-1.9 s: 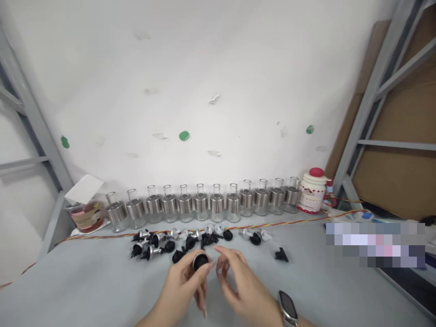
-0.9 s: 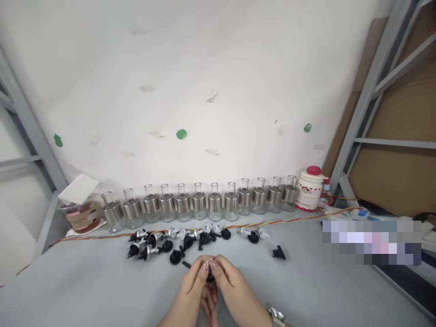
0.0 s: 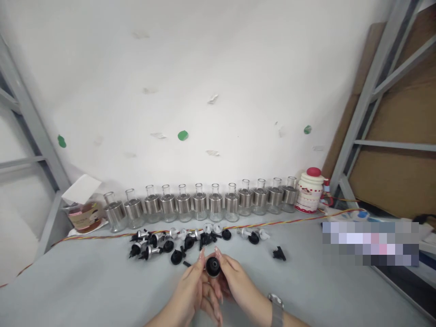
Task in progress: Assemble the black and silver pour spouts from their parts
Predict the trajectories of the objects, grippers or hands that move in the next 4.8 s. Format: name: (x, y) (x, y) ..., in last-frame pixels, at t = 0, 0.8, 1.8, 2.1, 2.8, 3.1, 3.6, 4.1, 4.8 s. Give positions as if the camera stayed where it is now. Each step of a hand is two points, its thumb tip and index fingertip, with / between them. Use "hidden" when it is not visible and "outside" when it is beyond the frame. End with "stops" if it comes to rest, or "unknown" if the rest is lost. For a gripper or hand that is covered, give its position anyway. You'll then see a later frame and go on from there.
silver pour spout with black stopper: (213, 266) (205, 261) (210, 270) (210, 273) (214, 276) (216, 283) (212, 273) (215, 283) (220, 296)
left hand: (204, 251)/(219, 285) (203, 252)/(208, 268) (212, 260)/(216, 263) (210, 259)/(217, 273) (208, 280)/(205, 283) (204, 288)/(207, 295) (203, 277)/(208, 270) (209, 289)/(212, 284) (218, 300)/(218, 311)
right hand: (219, 247)/(205, 267) (220, 262)/(214, 261) (220, 272)/(214, 268) (219, 274)/(210, 262) (222, 283)/(223, 286) (224, 290)/(225, 297) (218, 281)/(220, 274) (223, 285)/(221, 287) (223, 294)/(226, 304)

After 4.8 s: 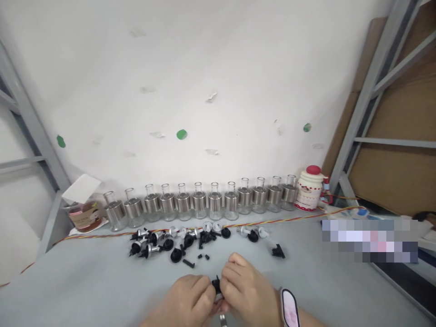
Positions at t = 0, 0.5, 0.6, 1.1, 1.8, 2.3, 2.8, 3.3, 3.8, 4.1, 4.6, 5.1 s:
silver pour spout with black stopper: (218, 292) (216, 286) (216, 279) (199, 253) (182, 246) (187, 246) (192, 246) (195, 248) (200, 259) (205, 272) (214, 284) (212, 283)
small black plug: (207, 257) (207, 257) (207, 257) (207, 257) (213, 258) (217, 259) (216, 260) (216, 260) (217, 256) (218, 253) hidden hidden
left hand: (216, 297)/(216, 308) (211, 293)/(217, 292) (210, 280)/(210, 260) (199, 245)/(202, 239) (182, 237)/(186, 233) (186, 237)/(190, 231) (195, 242)/(195, 233) (196, 242)/(199, 235) (201, 244)/(208, 247) (209, 253)/(214, 262) (216, 264)/(216, 279) (215, 262)/(215, 278)
right hand: (221, 291)/(224, 300) (221, 292)/(223, 302) (221, 286)/(223, 290) (224, 255)/(221, 256) (218, 262)/(208, 262) (219, 260)/(214, 263) (221, 259)/(216, 259) (216, 264)/(213, 261) (222, 266)/(217, 267) (223, 251)/(219, 256) (211, 262)/(208, 268) (212, 260)/(206, 268)

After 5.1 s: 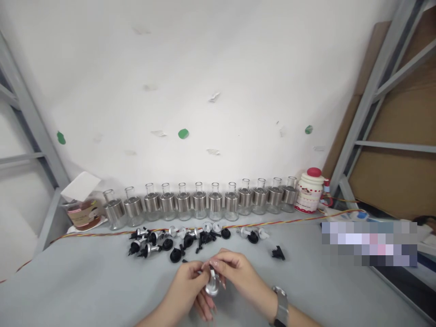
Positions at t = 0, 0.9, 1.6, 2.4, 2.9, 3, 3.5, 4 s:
silver pour spout with black stopper: (212, 283) (194, 252) (200, 252) (201, 255) (202, 257) (203, 256) (203, 258) (205, 264)
left hand: (215, 263)/(215, 279) (193, 242)/(195, 251) (198, 243)/(203, 244) (202, 248)/(204, 246) (205, 256)/(204, 246) (205, 257)/(205, 247) (205, 260)/(205, 247) (211, 260)/(210, 258)
right hand: (213, 261)/(206, 269) (216, 269)/(204, 256) (217, 259)/(217, 264) (216, 261)/(214, 248) (219, 268)/(213, 252) (218, 267)/(213, 252) (216, 270)/(210, 256) (215, 274)/(211, 252)

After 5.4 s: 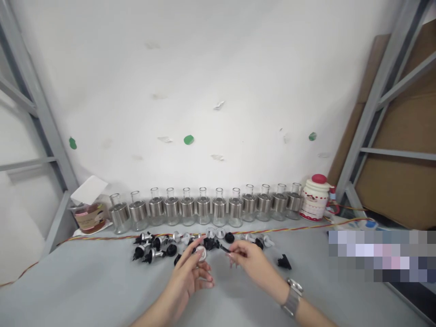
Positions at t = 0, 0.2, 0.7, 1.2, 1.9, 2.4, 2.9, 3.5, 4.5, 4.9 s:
silver pour spout with black stopper: (200, 253) (202, 256) (209, 267) (212, 270) (213, 272) (213, 271) (209, 270) (209, 273) (210, 267) (213, 268)
black spout lever: (225, 249) (218, 256) (207, 273) (214, 269) (212, 269) (213, 270) (208, 268) (207, 268) (212, 282) (214, 272)
left hand: (204, 249)/(203, 238) (203, 248)/(210, 247) (204, 252)/(220, 254) (209, 261)/(222, 254) (208, 257)/(222, 255) (209, 258)/(223, 260) (203, 252)/(219, 256) (201, 250)/(221, 258) (216, 269)/(226, 270) (211, 261)/(221, 284)
right hand: (230, 254)/(228, 257) (223, 260)/(224, 264) (216, 273)/(221, 279) (219, 266)/(224, 280) (218, 266)/(225, 285) (218, 266)/(224, 282) (216, 263)/(219, 281) (216, 265)/(214, 280) (217, 265)/(212, 276) (222, 257)/(209, 281)

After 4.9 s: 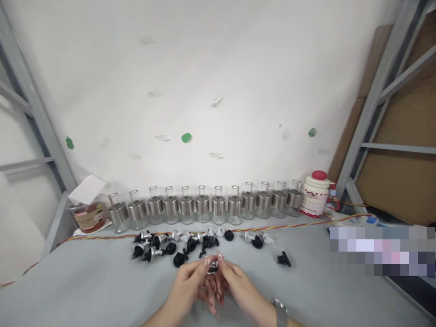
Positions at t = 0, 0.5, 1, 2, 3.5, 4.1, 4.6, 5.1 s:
silver pour spout with black stopper: (212, 266) hidden hidden (131, 255) stops
silver spout top: (248, 237) (248, 237) (248, 237) (246, 238) (213, 259) (219, 257) (214, 268) (213, 270)
black rubber stopper: (258, 242) (258, 242) (258, 242) (254, 241) (229, 253) (225, 255) (221, 264) (218, 265)
left hand: (210, 258)/(220, 281) (189, 241)/(193, 235) (157, 231)/(155, 224) (185, 251)/(187, 253) (206, 265)/(210, 264) (212, 263)/(216, 261) (217, 280)/(222, 277) (210, 277)/(212, 281)
right hand: (220, 254)/(208, 278) (222, 253)/(215, 282) (221, 252)/(216, 283) (246, 240)/(248, 238) (229, 243)/(231, 254) (229, 246)/(228, 252) (223, 262)/(220, 256) (222, 256)/(222, 259)

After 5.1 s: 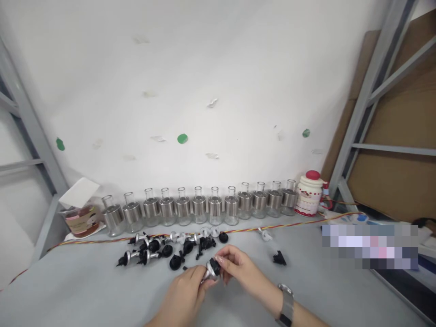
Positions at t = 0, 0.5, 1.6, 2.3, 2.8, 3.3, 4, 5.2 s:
silver spout top: (209, 272) (211, 273) (211, 276) (215, 282) (208, 269) (211, 279) (211, 277) (216, 285)
black rubber stopper: (215, 267) (217, 270) (217, 274) (218, 277) (210, 260) (211, 268) (210, 268) hidden
left hand: (206, 279)/(209, 283) (208, 280)/(210, 289) (205, 282)/(208, 291) (221, 285)/(219, 311) (203, 262)/(212, 281) (211, 281)/(212, 279) (205, 277)/(203, 286) (214, 284)/(210, 302)
right hand: (218, 257)/(219, 261) (217, 258)/(222, 271) (218, 259)/(222, 276) (219, 264)/(221, 284) (212, 280)/(215, 274) (220, 276)/(216, 276) (218, 277)/(218, 287) (218, 272)/(224, 290)

